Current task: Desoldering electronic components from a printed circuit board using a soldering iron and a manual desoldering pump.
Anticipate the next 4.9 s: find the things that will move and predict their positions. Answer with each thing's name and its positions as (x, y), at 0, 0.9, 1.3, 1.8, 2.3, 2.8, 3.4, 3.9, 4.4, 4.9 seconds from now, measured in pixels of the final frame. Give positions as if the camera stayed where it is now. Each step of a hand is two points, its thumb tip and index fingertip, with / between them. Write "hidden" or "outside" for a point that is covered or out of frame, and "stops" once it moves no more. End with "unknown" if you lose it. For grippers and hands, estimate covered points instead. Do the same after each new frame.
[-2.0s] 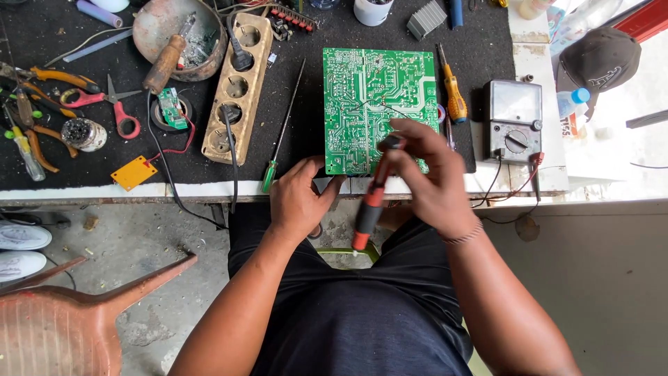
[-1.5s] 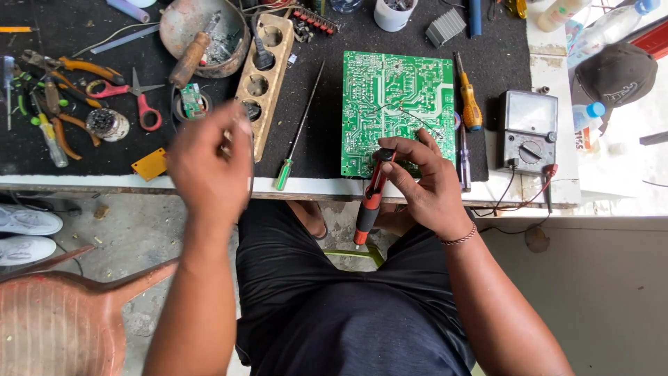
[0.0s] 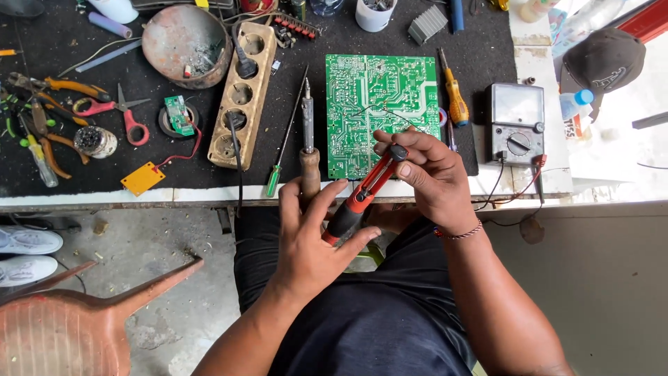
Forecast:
red and black desoldering pump: (362, 196) (376, 162) (243, 92) (291, 88) (282, 107) (234, 92) (237, 101) (245, 97) (289, 113) (290, 112)
wooden-handled soldering iron: (309, 151) (389, 125) (406, 126) (420, 127) (415, 122) (419, 120) (418, 120) (414, 121) (408, 129) (407, 176)
left hand: (376, 229)/(341, 179) (375, 178)/(379, 139) (254, 122)/(264, 83) (307, 113)/(238, 58) (284, 105)/(297, 82) (123, 48)/(247, 112) (211, 81)/(232, 86) (265, 95)/(251, 71) (312, 117)/(302, 98) (312, 114)/(300, 94)
right hand: (396, 168)/(394, 135) (372, 175)/(361, 158) (379, 172)/(394, 164) (387, 195)/(417, 164) (399, 179)/(413, 146) (408, 180)/(417, 146) (406, 178)/(416, 145) (414, 171)/(426, 133) (427, 162)/(425, 128) (431, 186)/(416, 174)

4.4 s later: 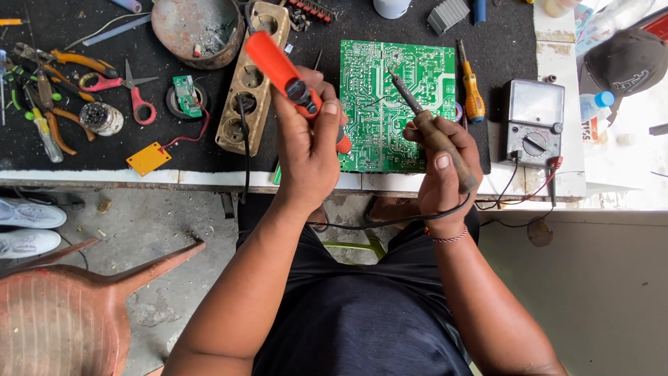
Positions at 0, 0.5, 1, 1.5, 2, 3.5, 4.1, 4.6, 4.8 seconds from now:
red and black desoldering pump: (305, 99) (305, 98) (276, 104) (273, 108) (274, 108) (269, 108) (267, 105) (279, 105) (286, 105)
wooden-handled soldering iron: (426, 122) (420, 171) (414, 173) (407, 176) stops
left hand: (328, 105)/(319, 83) (327, 101)/(316, 79) (300, 108)/(285, 82) (298, 110)/(283, 87) (298, 110)/(283, 86) (281, 108)/(272, 76) (283, 107)/(260, 69) (294, 107)/(276, 70) (301, 111)/(283, 71)
right hand: (443, 158)/(443, 123) (444, 183)/(428, 170) (435, 179)/(420, 163) (425, 189)/(414, 172) (420, 196)/(409, 177) stops

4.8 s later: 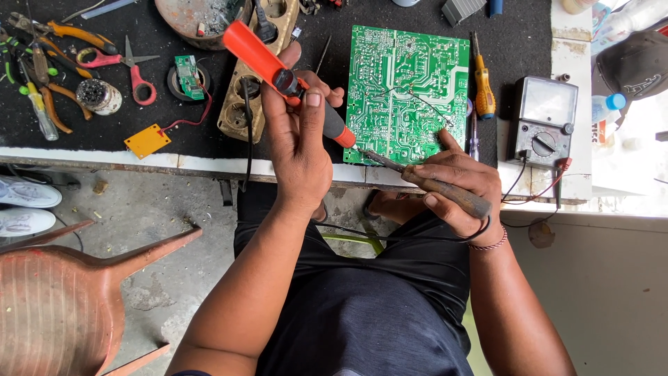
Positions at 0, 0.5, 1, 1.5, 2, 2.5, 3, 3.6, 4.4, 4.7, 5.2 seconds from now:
red and black desoldering pump: (294, 90) (348, 112) (232, 106) (229, 96) (246, 94) (247, 81) (255, 77) (256, 75) (263, 74) (270, 76) (287, 84)
wooden-handled soldering iron: (412, 174) (413, 175) (428, 166) (426, 167) (425, 167) (423, 167) (417, 170) stops
left hand: (311, 97)/(293, 54) (369, 130)/(366, 88) (149, 91)/(236, 97) (197, 69)/(230, 86) (227, 75)/(242, 81) (235, 63)/(245, 60) (276, 78)/(257, 44) (278, 78)/(256, 40) (282, 73)/(249, 33) (284, 75)/(252, 36) (303, 87)/(301, 62)
right hand: (427, 194)/(417, 173) (423, 200)/(417, 176) (449, 184)/(438, 163) (447, 183)/(435, 162) (446, 183)/(436, 162) (445, 183)/(434, 162) (435, 184)/(426, 163) (431, 187)/(422, 166) stops

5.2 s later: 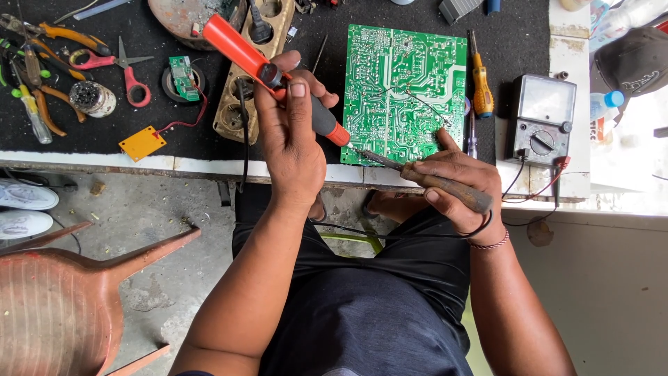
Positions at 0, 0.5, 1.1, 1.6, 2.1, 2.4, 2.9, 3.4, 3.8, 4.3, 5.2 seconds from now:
red and black desoldering pump: (282, 86) (293, 90) (311, 103) (304, 114) (311, 130) (218, 107) (268, 119) (271, 108) (263, 100) (257, 100) (251, 98)
wooden-handled soldering iron: (411, 172) (411, 173) (411, 173) (412, 172) (412, 172) (426, 163) (429, 160) (436, 159) (441, 168) (415, 214) (407, 215)
left hand: (298, 88)/(296, 63) (313, 96)/(309, 66) (332, 106)/(330, 88) (325, 113)/(323, 96) (333, 127)/(334, 116) (208, 108)/(232, 82) (253, 97)/(274, 92) (258, 83)/(277, 81) (245, 73)/(264, 70) (240, 73)/(255, 65) (235, 71)/(249, 60)
right hand: (428, 190)/(418, 170) (428, 190)/(418, 171) (428, 190)/(418, 169) (428, 192)/(417, 169) (429, 191)/(419, 169) (447, 181)/(439, 160) (448, 178)/(439, 153) (459, 185)/(450, 153) (465, 198)/(454, 161) (446, 249)/(430, 210) (428, 251)/(417, 215)

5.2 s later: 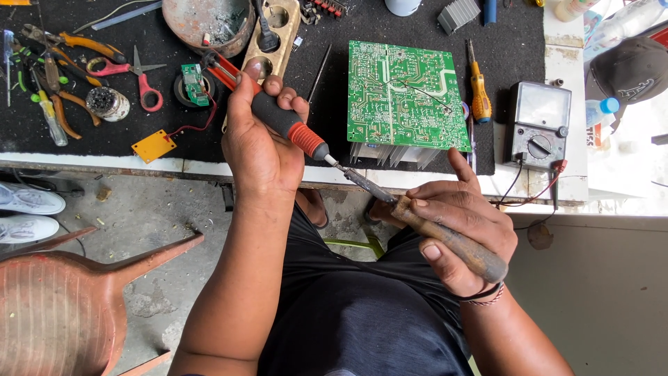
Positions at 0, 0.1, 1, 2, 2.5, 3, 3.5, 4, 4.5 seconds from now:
red and black desoldering pump: (260, 102) (260, 102) (250, 108) (252, 99) (253, 73) (283, 86) (286, 109) stops
wooden-handled soldering iron: (407, 211) (405, 211) (435, 218) (447, 210) (469, 143) (442, 154) (443, 183) (444, 189) (440, 190)
left hand: (245, 77)/(258, 67) (244, 77)/(259, 68) (166, 75)/(259, 119) (228, 65)/(246, 71) (276, 74)/(255, 49) (309, 92)/(292, 71) (314, 109)/(297, 90) stops
right hand: (428, 245)/(417, 211) (425, 246)/(416, 212) (453, 261)/(448, 220) (463, 251)/(464, 210) (471, 172)/(482, 140) (455, 173)/(450, 150) (460, 205)/(452, 180) (458, 210)/(450, 186) (449, 212)/(444, 188)

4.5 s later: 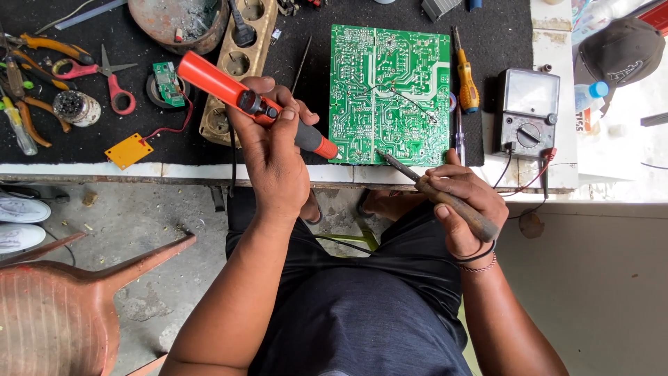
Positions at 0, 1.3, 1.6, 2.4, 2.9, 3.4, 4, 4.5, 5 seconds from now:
red and black desoldering pump: (263, 109) (310, 89) (320, 88) (325, 87) (331, 90) (341, 94) (267, 88) (272, 90) (273, 90)
left hand: (291, 109)/(269, 85) (336, 94)/(317, 62) (342, 91)/(320, 48) (342, 88)/(322, 44) (350, 90)/(333, 47) (361, 94)/(345, 51) (289, 88)/(266, 45) (288, 94)/(278, 62) (290, 92)/(279, 60)
right hand: (436, 208)/(431, 184) (441, 208)/(433, 186) (440, 208)/(433, 186) (439, 208)/(431, 186) (439, 208)/(432, 186) (439, 208)/(432, 186) (442, 203)/(433, 184) (448, 202)/(449, 186) (447, 207)/(447, 192)

